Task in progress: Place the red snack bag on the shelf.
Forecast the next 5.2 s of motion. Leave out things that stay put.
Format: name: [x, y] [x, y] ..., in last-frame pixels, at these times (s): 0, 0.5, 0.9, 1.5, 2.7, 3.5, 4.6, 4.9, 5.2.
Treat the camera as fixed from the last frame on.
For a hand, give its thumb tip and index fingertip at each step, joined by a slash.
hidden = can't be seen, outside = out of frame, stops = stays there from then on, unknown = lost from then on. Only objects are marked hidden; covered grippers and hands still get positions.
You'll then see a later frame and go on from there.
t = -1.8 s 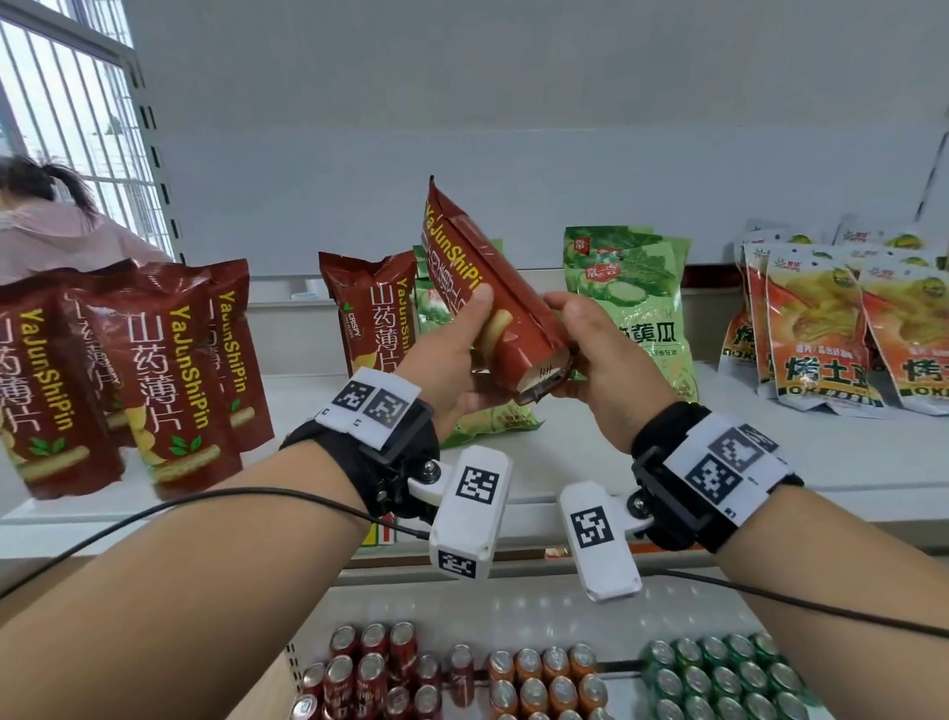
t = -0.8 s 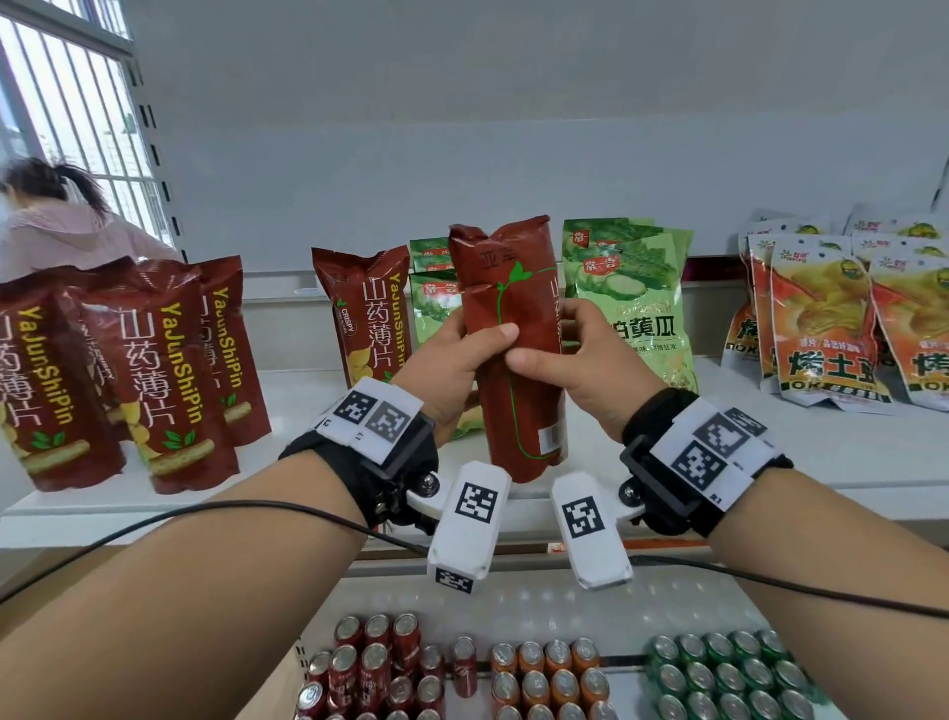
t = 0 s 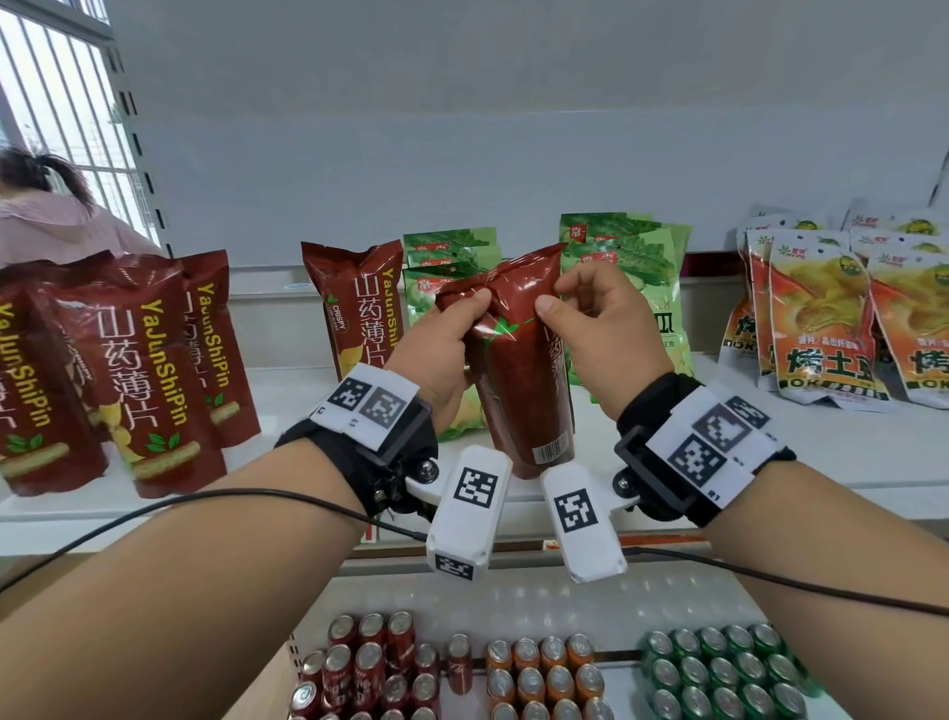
red yam chips bag: [522, 361] [530, 354] [384, 358] [317, 356] [323, 339] hidden hidden hidden hidden
red yam chips bag: [360, 319] [360, 319] [360, 319] [378, 320] [400, 331] [378, 367] [342, 312] [343, 306] [341, 292]
left hand: [485, 288]/[503, 296] [484, 361]/[495, 290] [378, 385]/[365, 334] [300, 378]/[282, 336] [326, 313]/[291, 294] [323, 295]/[331, 303] [327, 317]/[290, 327] [317, 319]/[324, 340] [314, 337]/[309, 335]
right hand: [538, 295]/[555, 286] [513, 322]/[542, 276] [424, 269]/[411, 284] [365, 300]/[403, 275] [386, 306]/[391, 285] [382, 337]/[374, 310] [419, 380]/[396, 321] [403, 387]/[393, 296] [441, 314]/[413, 287]

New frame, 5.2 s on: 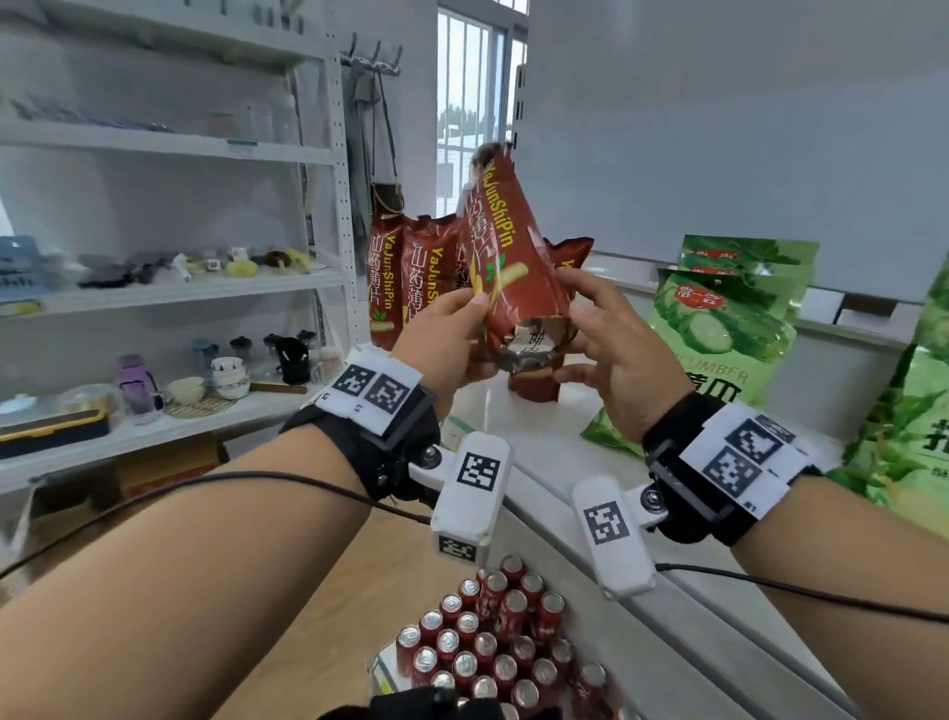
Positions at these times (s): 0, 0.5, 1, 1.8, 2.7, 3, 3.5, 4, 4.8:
red yam chips bag: [509, 264] [526, 267] [560, 301] [535, 328] [506, 333] [494, 321] [484, 326] [477, 325] [494, 317]
left hand: [480, 294]/[489, 294] [532, 303]/[530, 310] [519, 348]/[539, 308] [502, 290]/[519, 286] [506, 307]/[509, 266] [482, 258]/[488, 258] [453, 247]/[467, 258] [459, 282]/[469, 264] [416, 261]/[461, 282]
right hand: [559, 302]/[548, 271] [551, 329]/[557, 303] [576, 304]/[573, 292] [560, 305]/[561, 287] [539, 261]/[540, 251] [530, 260]/[539, 262] [535, 256]/[557, 260] [519, 282]/[523, 295] [481, 306]/[516, 267]

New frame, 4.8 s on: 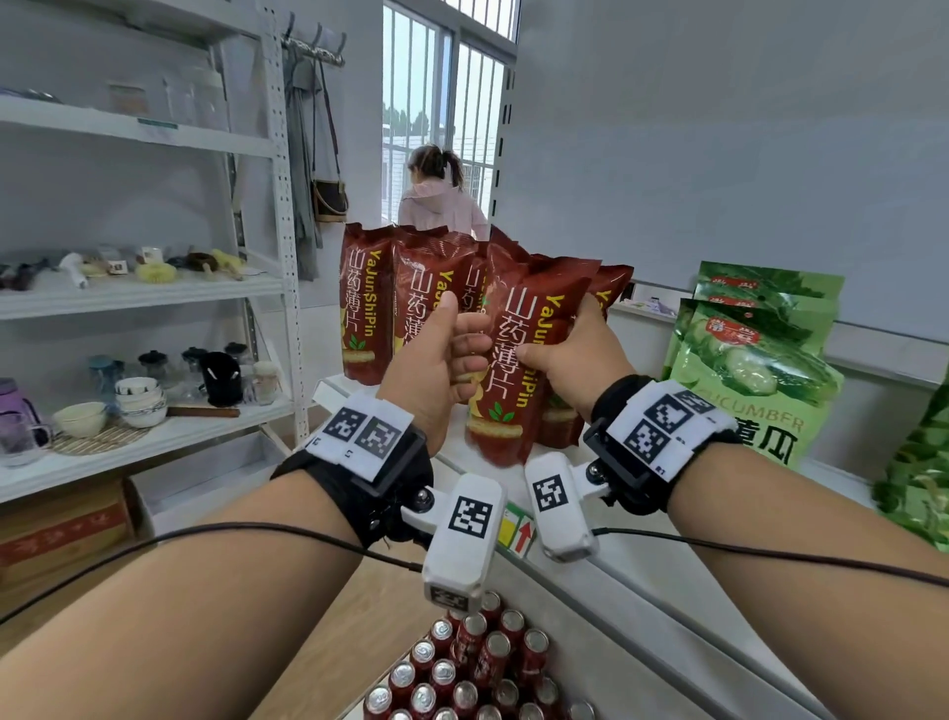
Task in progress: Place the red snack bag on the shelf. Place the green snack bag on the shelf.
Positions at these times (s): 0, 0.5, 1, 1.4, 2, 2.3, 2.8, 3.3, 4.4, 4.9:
green cucumber snack bag: [741, 398] [741, 398] [741, 398] [731, 420] [763, 381] [777, 383] [757, 379] [780, 364] [840, 403] [812, 410]
left hand: [440, 292]/[494, 318] [471, 296]/[511, 330] [653, 399]/[656, 410] [680, 463]/[634, 421] [694, 411]/[706, 418] [683, 398]/[701, 406] [684, 390]/[697, 401] [702, 391]/[712, 410] [749, 515]/[752, 472] [758, 380]/[783, 397]
right hand: [510, 344]/[546, 297] [534, 353]/[573, 308] [766, 418]/[791, 405] [747, 487]/[763, 462] [796, 449]/[819, 466] [827, 455]/[845, 473] [781, 511]/[786, 474] [786, 492]/[791, 456] [854, 442]/[860, 426] [887, 430]/[875, 421]

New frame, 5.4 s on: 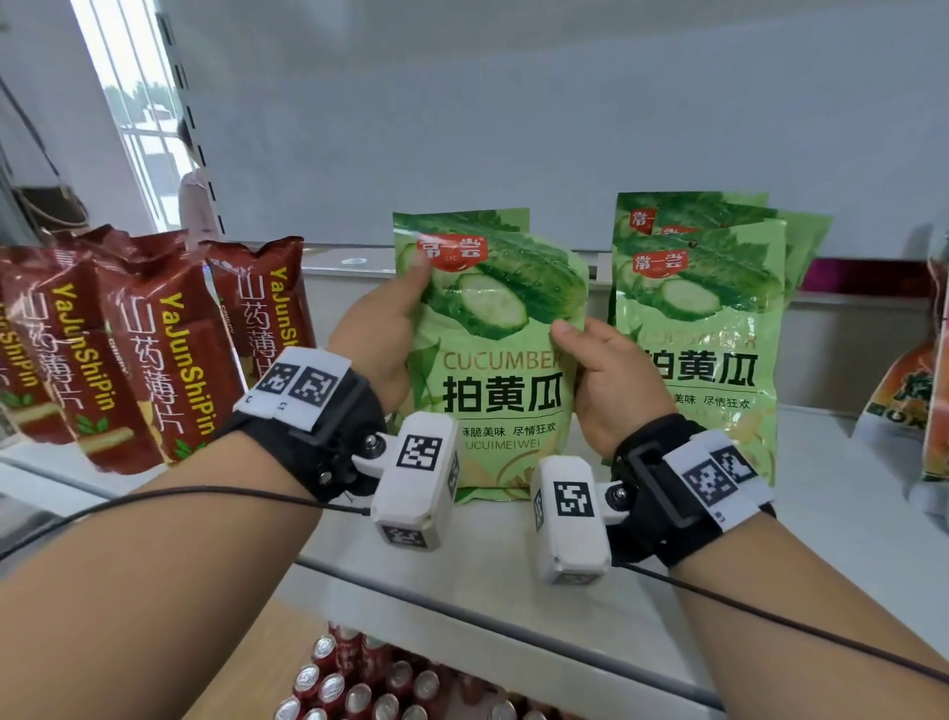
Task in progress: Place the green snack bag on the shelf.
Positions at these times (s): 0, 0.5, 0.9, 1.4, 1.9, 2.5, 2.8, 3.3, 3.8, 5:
green cucumber snack bag: [494, 364] [486, 348] [550, 340] [538, 337] [537, 329] [531, 345] [532, 347] [795, 363] [818, 411] [818, 411]
green cucumber snack bag: [427, 336] [427, 336] [427, 336] [427, 336] [427, 336] [427, 336] [427, 336] [427, 336] [427, 336] [467, 299]
left hand: [426, 252]/[466, 277] [409, 225]/[488, 262] [461, 261]/[461, 264] [479, 247]/[487, 234] [483, 327]/[493, 318] [472, 340]/[486, 333] [461, 344]/[480, 335] [478, 351]/[486, 346] [423, 370]/[422, 353] [449, 412]/[451, 371]
right hand: [546, 327]/[537, 326] [502, 338]/[507, 300] [579, 295]/[573, 276] [574, 314]/[579, 295] [567, 321]/[566, 303] [564, 326]/[565, 309] [562, 326]/[562, 308] [833, 342]/[873, 328] [662, 376]/[711, 346] [504, 368]/[511, 368]

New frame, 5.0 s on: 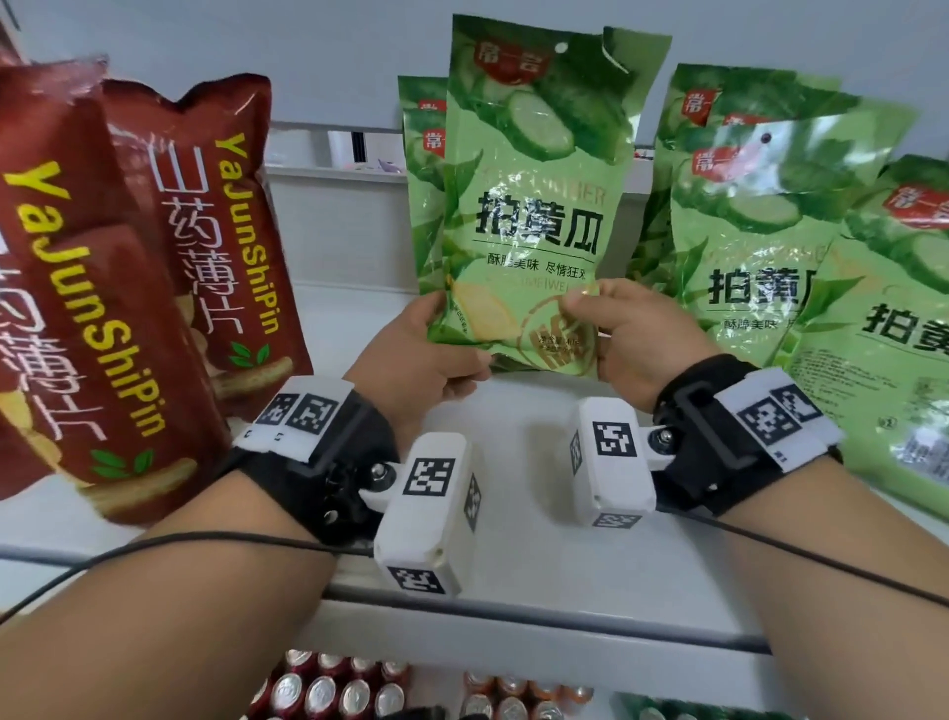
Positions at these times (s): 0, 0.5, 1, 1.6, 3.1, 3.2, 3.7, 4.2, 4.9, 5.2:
green cucumber snack bag: [531, 200] [515, 226] [502, 213] [523, 249] [606, 260] [627, 263] [651, 290] [635, 275] [661, 264] [720, 284]
left hand: [484, 358]/[471, 304] [478, 360]/[472, 292] [473, 301]/[476, 293] [459, 293]/[462, 330] [441, 27]/[543, 134] [445, 16]/[586, 132] [573, 160]/[580, 140] [525, 156]/[568, 85] [567, 242]/[582, 228] [633, 241]/[654, 245]
right hand: [556, 297]/[563, 297] [535, 307]/[543, 290] [543, 284]/[536, 283] [575, 271]/[567, 267] [633, 197]/[570, 174] [602, 186]/[590, 148] [726, 181]/[752, 152] [705, 195]/[728, 155] [757, 172]/[760, 127] outside

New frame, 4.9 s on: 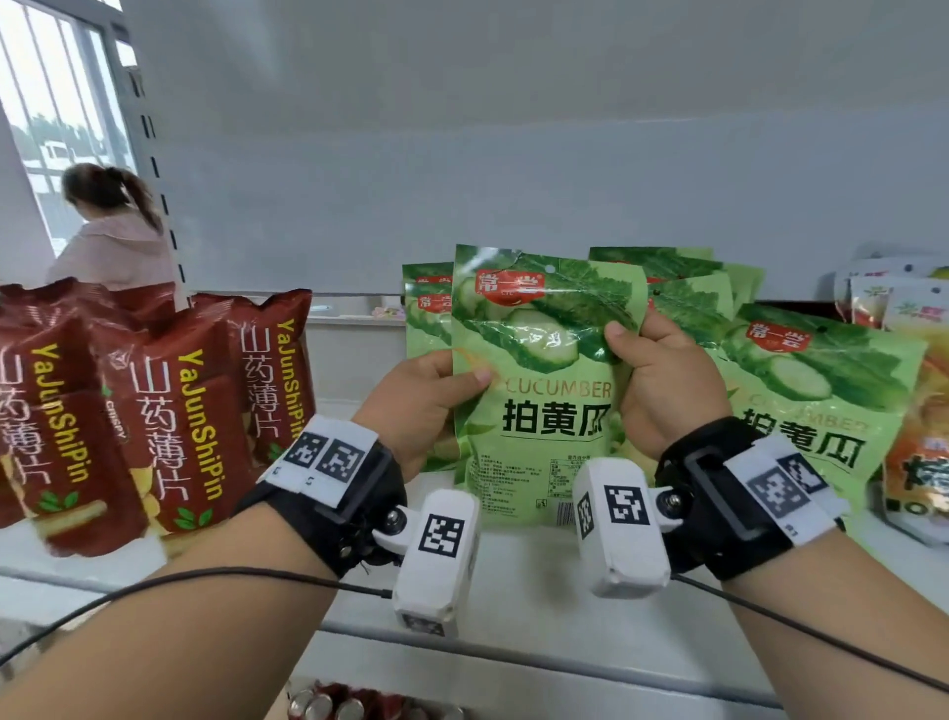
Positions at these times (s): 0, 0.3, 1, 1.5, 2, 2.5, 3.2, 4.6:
green cucumber snack bag: [808, 416] [779, 427] [853, 394] hidden hidden hidden hidden hidden
green cucumber snack bag: [541, 386] [582, 398] [672, 403] hidden hidden hidden hidden hidden
green cucumber snack bag: [433, 356] [433, 356] [433, 356] [433, 356] [433, 356] [433, 356] [433, 356] [467, 362]
left hand: [485, 373]/[495, 364] [528, 371]/[541, 374] [622, 379]/[636, 380] unknown
right hand: [601, 328]/[591, 304] [746, 357]/[771, 345] [934, 433]/[946, 456] unknown

